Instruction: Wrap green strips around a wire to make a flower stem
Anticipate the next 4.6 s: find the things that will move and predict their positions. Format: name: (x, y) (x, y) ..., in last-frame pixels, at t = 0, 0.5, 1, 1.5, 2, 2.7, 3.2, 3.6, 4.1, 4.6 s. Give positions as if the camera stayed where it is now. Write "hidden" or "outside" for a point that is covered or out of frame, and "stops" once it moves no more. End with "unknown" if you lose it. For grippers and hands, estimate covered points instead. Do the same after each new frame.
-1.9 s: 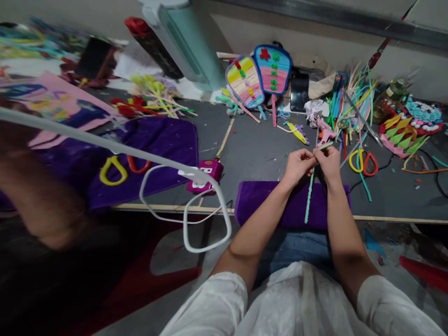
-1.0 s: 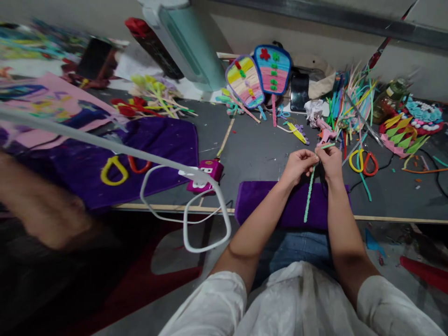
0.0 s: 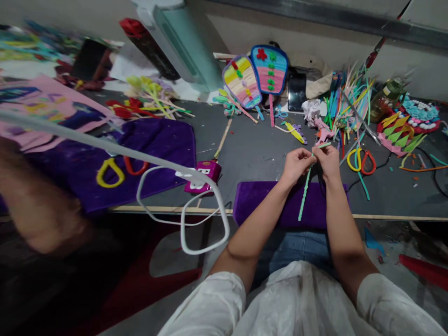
green-wrapped wire stem: (307, 185) (306, 185) (309, 184) (308, 188) (307, 186) (306, 184) (303, 184) (302, 179) (296, 178) (304, 179)

